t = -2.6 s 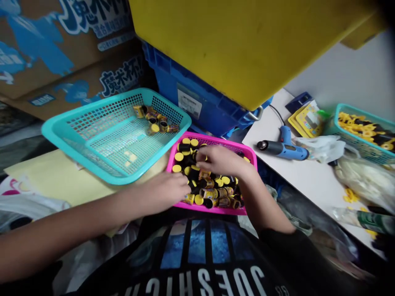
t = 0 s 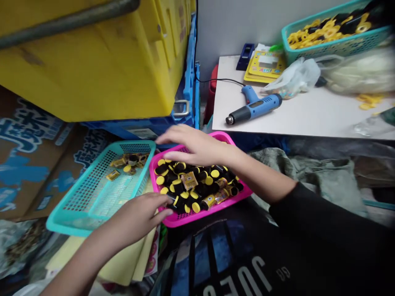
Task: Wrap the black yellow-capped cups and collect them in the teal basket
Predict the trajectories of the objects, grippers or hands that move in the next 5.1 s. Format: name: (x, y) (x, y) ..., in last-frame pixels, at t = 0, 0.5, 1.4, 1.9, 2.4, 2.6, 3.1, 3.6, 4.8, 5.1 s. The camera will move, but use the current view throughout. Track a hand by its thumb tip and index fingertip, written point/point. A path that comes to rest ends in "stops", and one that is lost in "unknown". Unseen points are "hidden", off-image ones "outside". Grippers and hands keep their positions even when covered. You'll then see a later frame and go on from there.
wrapped yellow-capped cup: (209, 201) (204, 204) (150, 182) (118, 170) hidden hidden hidden hidden hidden hidden
wrapped yellow-capped cup: (222, 196) (222, 196) (229, 193) (134, 154) hidden hidden hidden hidden hidden hidden
stack of yellow printed sleeves: (189, 180) (189, 180) (189, 180) (189, 180) (190, 183) (191, 180) (205, 170) (189, 178) (188, 176) (189, 173)
left hand: (172, 210)/(173, 208) (201, 207)/(201, 200) (228, 199)/(225, 193) (122, 179)/(113, 174) unknown
right hand: (167, 160)/(160, 148) (222, 190)/(218, 181) (233, 194)/(229, 188) (158, 165)/(150, 141) (196, 176)/(192, 172) (200, 173)/(195, 170) (207, 171)/(203, 171) (193, 174)/(188, 166) (190, 177)/(189, 169) (190, 169)/(195, 164)

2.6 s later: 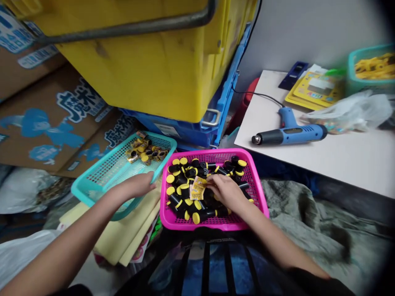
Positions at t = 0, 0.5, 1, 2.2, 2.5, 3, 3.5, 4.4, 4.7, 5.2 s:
stack of yellow printed sleeves: (198, 188) (217, 185) (196, 185) (195, 183) (198, 180) (196, 187) stops
black yellow-capped cup: hidden hidden hidden hidden hidden hidden (213, 166) (204, 180) (200, 182) (194, 178)
yellow printed sleeve: hidden hidden hidden hidden hidden (200, 183) (197, 180) (196, 181) (195, 182) (189, 178)
left hand: (156, 184)/(153, 180) (211, 182)/(208, 174) (189, 186)/(187, 186) (200, 194)/(199, 172) (208, 189)/(202, 178) (201, 182)/(198, 181) (192, 178)/(194, 174) (206, 184)/(203, 174) (205, 184)/(204, 174) (200, 178)/(196, 171)
right hand: (210, 185)/(205, 180) (218, 187)/(214, 186) (203, 186)/(199, 174) (199, 187)/(200, 177) (201, 180)/(207, 175) (210, 170)/(211, 169) (212, 170)/(213, 162) (209, 174)/(204, 174) (207, 175)/(199, 178) (204, 174)/(199, 175)

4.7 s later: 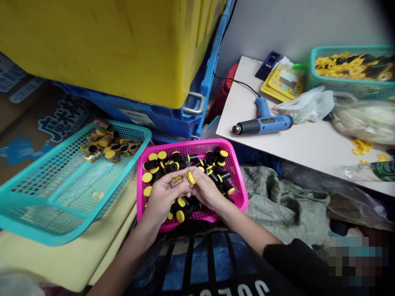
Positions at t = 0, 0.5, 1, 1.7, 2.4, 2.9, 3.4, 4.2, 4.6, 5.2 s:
black yellow-capped cup: (184, 179) (177, 176) hidden hidden (159, 168) (159, 168) (159, 168) hidden hidden hidden
yellow printed sleeve: (178, 181) (171, 177) hidden hidden (158, 168) (158, 168) (158, 168) hidden hidden hidden
black yellow-capped cup: hidden hidden hidden hidden (192, 168) (185, 180) (180, 179) (164, 160) hidden hidden
yellow printed sleeve: hidden hidden (179, 180) (180, 176) (176, 175) (176, 183) (176, 181) (165, 161) hidden hidden
left hand: (190, 182)/(187, 171) (184, 176)/(179, 168) (165, 165)/(164, 160) (176, 174)/(172, 170) (171, 172)/(173, 169) (188, 186)/(183, 174) (186, 182)/(183, 170) (178, 179)/(173, 167) (174, 177)/(169, 168) (169, 178)/(167, 171)
right hand: (192, 172)/(182, 174) (188, 171)/(181, 171) (187, 179)/(187, 180) (191, 157)/(190, 155) (196, 171)/(194, 162) (189, 179)/(182, 171) (190, 172)/(180, 171) (186, 179)/(189, 186) (188, 178)/(187, 167) (199, 171)/(195, 163)

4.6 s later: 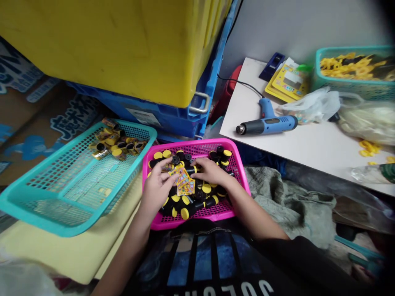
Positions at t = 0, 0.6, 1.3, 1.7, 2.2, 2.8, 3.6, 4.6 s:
black yellow-capped cup: hidden (200, 166) (193, 174) (187, 182) (176, 165) (170, 153) stops
yellow printed sleeve: (182, 176) (179, 177) (183, 181) (183, 183) (171, 166) (170, 153) stops
left hand: (179, 174)/(174, 165) (175, 175)/(172, 169) (183, 177)/(185, 172) (194, 188)/(191, 175) (184, 169)/(180, 159) (179, 168)/(177, 159) (183, 172)/(183, 167) (181, 171)/(184, 169)
right hand: (192, 176)/(191, 166) (205, 168)/(199, 161) (194, 179)/(191, 170) (196, 174)/(184, 172) (196, 167)/(192, 163) (195, 175)/(196, 179) (214, 155)/(221, 149) (206, 187)/(208, 177)

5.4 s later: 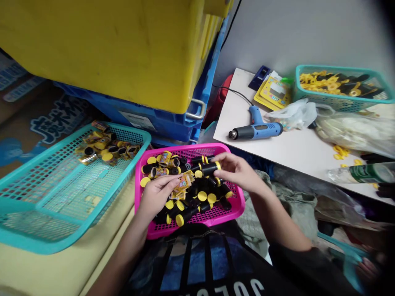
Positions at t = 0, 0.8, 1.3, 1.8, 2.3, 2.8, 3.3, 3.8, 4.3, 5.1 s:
black yellow-capped cup: (210, 169) (193, 186) (185, 188) (156, 178) hidden hidden hidden hidden hidden hidden
yellow printed sleeve: (184, 182) (184, 187) (180, 190) (151, 181) hidden hidden hidden hidden hidden hidden
yellow printed sleeve: hidden hidden hidden hidden (181, 182) (189, 190) (181, 182) (177, 183) (176, 184) (175, 188)
left hand: (180, 179)/(182, 176) (194, 190)/(193, 178) (194, 193)/(191, 180) (168, 181)/(163, 170) (167, 180)/(166, 174) (184, 184)/(178, 169) (182, 184)/(177, 177) (180, 183)/(175, 177) (181, 184)/(179, 173) (177, 186)/(176, 176)
right hand: (213, 171)/(212, 162) (199, 179)/(187, 176) (193, 181)/(181, 179) (186, 168)/(183, 169) (189, 180)/(186, 178) (200, 177)/(190, 178) (199, 160)/(198, 163) (201, 164)/(205, 158) (198, 165)/(197, 156) (196, 162)/(198, 159)

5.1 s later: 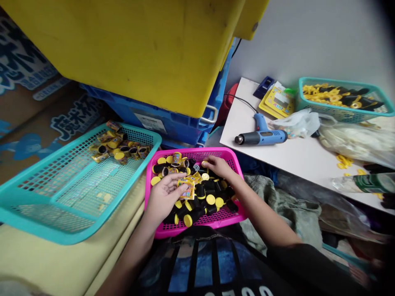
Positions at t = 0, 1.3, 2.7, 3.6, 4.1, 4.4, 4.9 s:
black yellow-capped cup: hidden (188, 189) (214, 173) (202, 175) (196, 187) (196, 195) (158, 183)
yellow printed sleeve: (186, 188) (182, 178) (189, 180) (193, 183) (191, 189) (192, 197) (150, 183)
left hand: (189, 186)/(186, 177) (174, 165)/(172, 158) (186, 178)/(187, 172) (194, 185)/(195, 176) (200, 192)/(198, 180) (202, 199)/(200, 188) (151, 184)/(148, 168)
right hand: (203, 165)/(204, 162) (184, 191)/(185, 179) (217, 167)/(209, 169) (202, 181)/(200, 175) (203, 180)/(188, 179) (201, 188)/(190, 184) (187, 167)/(175, 165)

